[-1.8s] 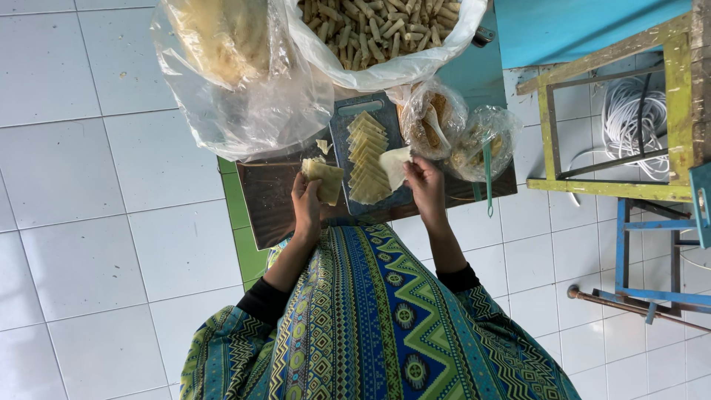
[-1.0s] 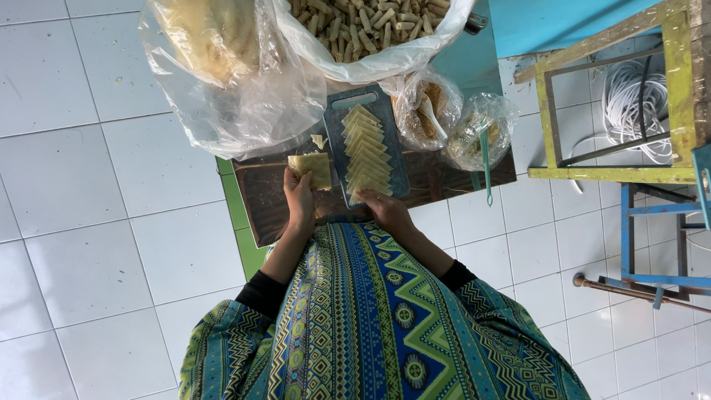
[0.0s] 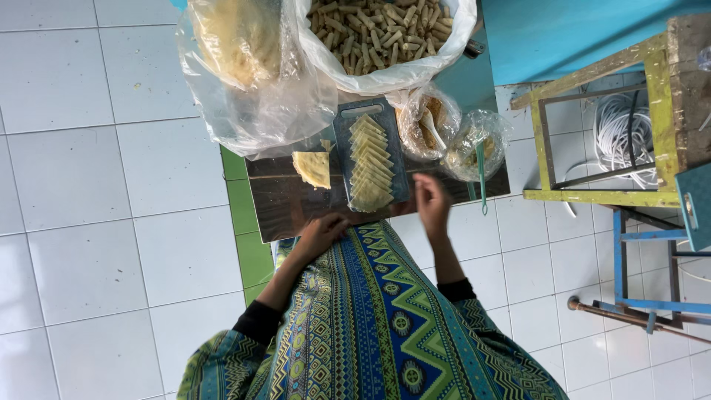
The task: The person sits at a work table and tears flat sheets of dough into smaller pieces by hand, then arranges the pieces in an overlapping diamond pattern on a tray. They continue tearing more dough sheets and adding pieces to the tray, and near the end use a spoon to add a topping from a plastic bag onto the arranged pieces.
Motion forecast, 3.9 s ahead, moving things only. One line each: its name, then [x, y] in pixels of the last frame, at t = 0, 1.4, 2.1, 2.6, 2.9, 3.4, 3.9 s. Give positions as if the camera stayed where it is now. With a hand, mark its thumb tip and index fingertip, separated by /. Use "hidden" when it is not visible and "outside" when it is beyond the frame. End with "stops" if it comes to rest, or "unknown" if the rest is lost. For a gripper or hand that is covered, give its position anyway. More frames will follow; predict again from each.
teal plastic spatula: [481, 172] [481, 157] [468, 155] [486, 171] [491, 175] [478, 174] [476, 183]
left hand: [346, 224]/[346, 224] [340, 227]/[329, 242] [325, 212]/[331, 230] [335, 209]/[335, 217] [344, 199]/[342, 197] [341, 206]/[342, 202] [341, 208]/[342, 205]
right hand: [418, 180]/[416, 174] [477, 169]/[478, 165] [465, 161]/[466, 160] [483, 173]/[475, 176] [487, 178]/[480, 179] [479, 187]/[481, 181] [473, 186]/[466, 190]

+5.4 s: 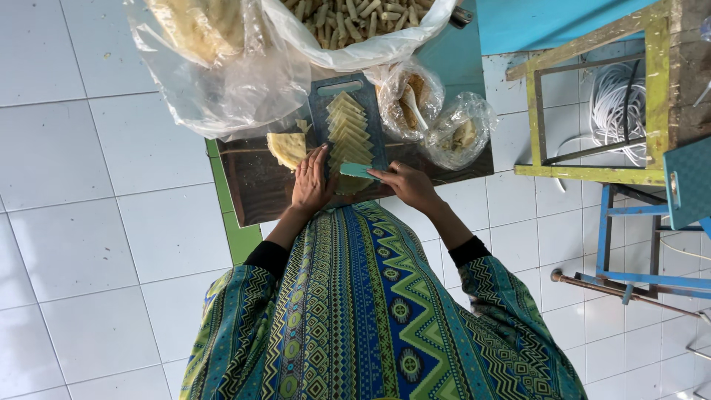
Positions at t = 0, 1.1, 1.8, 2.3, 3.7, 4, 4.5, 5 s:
teal plastic spatula: [366, 172] [385, 155] [364, 162] [366, 151] [365, 114] [370, 101] [363, 166] [370, 132]
right hand: [386, 181]/[369, 169] [395, 161]/[397, 154] [371, 163]/[384, 163] [371, 153]/[386, 153] [363, 112]/[378, 109] [371, 102]/[384, 101] [372, 170]/[379, 168] [372, 135]/[383, 136]

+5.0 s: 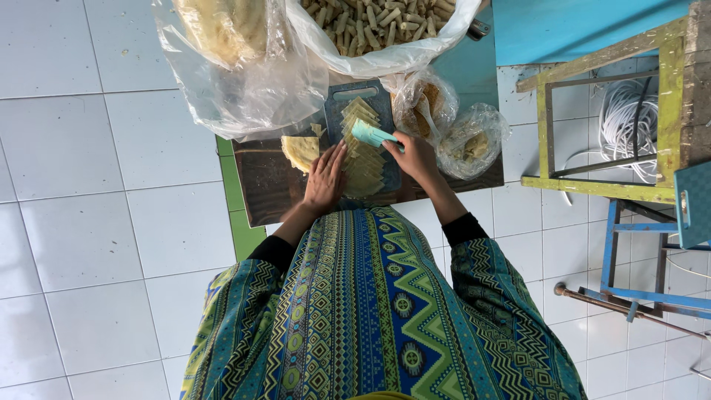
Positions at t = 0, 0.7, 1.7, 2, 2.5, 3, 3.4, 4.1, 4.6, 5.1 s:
teal plastic spatula: [380, 138] [382, 120] [374, 122] [374, 113] [379, 108] [386, 104] [374, 131] [374, 118] [384, 106] [371, 116]
left hand: [346, 174]/[345, 145] [348, 158]/[351, 138] [345, 160]/[350, 139] [345, 162]/[350, 141] [348, 137]/[346, 133] [348, 128]/[341, 118] [349, 128]/[338, 112] [350, 129]/[342, 115] [350, 129]/[345, 114] [350, 129]/[348, 117]
right hand: [382, 141]/[393, 143] [387, 123]/[394, 123] [376, 122]/[388, 122] [375, 113]/[388, 111] [380, 106]/[392, 105] [387, 105]/[400, 106] [380, 134]/[392, 137] [375, 117]/[389, 121] [384, 104]/[397, 108] [373, 118]/[386, 122]

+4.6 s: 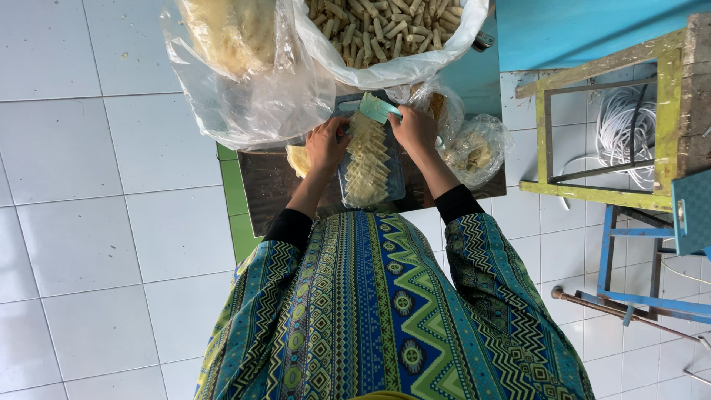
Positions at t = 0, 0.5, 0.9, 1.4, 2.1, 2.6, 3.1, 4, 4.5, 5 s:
teal plastic spatula: [386, 112] [373, 123] [385, 117] [391, 116] [389, 114] [393, 114] [373, 125] [387, 111] [388, 108] [385, 119]
right hand: [386, 111]/[398, 115] [375, 125]/[387, 129] [381, 117]/[387, 134] [393, 119]/[403, 122] [386, 114]/[392, 126] [395, 119]/[403, 114] [390, 140]/[373, 121] [399, 123]/[394, 110] [401, 117]/[396, 106] [410, 127]/[397, 119]

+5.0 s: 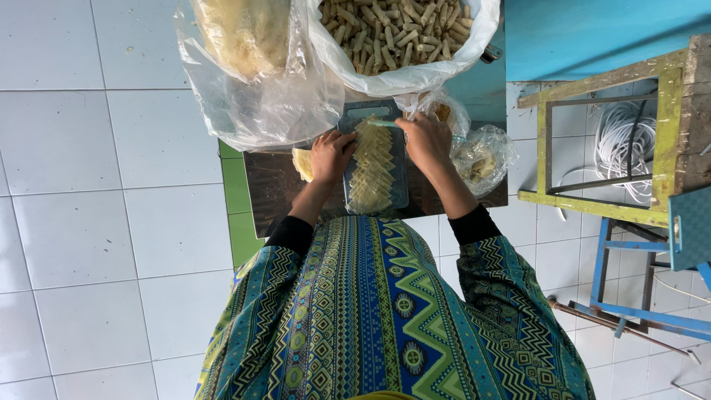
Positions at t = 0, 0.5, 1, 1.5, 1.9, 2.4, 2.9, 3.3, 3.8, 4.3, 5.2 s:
teal plastic spatula: [389, 124] [385, 133] [375, 149] [399, 152] [402, 156] [396, 153] [393, 156] [393, 155] [397, 176] [378, 201] [414, 184]
left hand: [357, 144]/[355, 134] [357, 144]/[355, 134] [356, 143]/[354, 135] [357, 141]/[354, 134] [347, 142]/[351, 133] [354, 158]/[364, 147] [359, 158]/[366, 150] [365, 154]/[366, 146] [353, 178]/[349, 168] [342, 196]/[339, 183] [344, 195]/[342, 186]
right hand: [414, 133]/[400, 125] [409, 146]/[392, 130] [391, 166]/[379, 148] [415, 169]/[402, 152] [414, 174]/[405, 155] [408, 170]/[399, 155] [406, 173]/[397, 157] [401, 174]/[396, 157] [406, 191]/[402, 178] [386, 214]/[381, 197] [423, 192]/[420, 182]

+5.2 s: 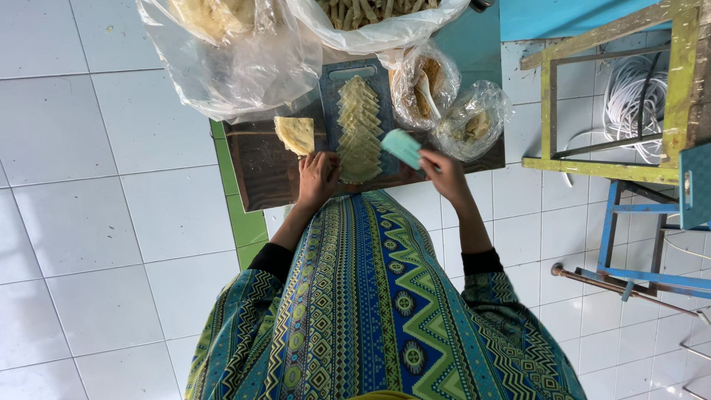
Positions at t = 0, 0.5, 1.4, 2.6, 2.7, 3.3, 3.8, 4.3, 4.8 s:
teal plastic spatula: [410, 153] [474, 142] [479, 147] stops
white plastic spoon: [425, 94] [425, 94] [436, 82] [430, 94] [428, 96] [423, 90] [427, 91] [434, 88] [425, 95]
left hand: [339, 169]/[336, 159] [343, 175]/[336, 168] [344, 175]/[338, 170] [345, 175]/[336, 170] [346, 174]/[337, 170] [345, 172]/[336, 163] [343, 173]/[333, 167] [331, 172]/[321, 164] [326, 171]/[313, 165]
right hand: [420, 162]/[417, 151] [475, 155]/[478, 145] [444, 92]/[446, 88] [433, 109]/[433, 94] [431, 105]/[434, 91] [426, 96]/[422, 85] [429, 98]/[433, 91] [437, 99]/[439, 88] [429, 105]/[429, 97]

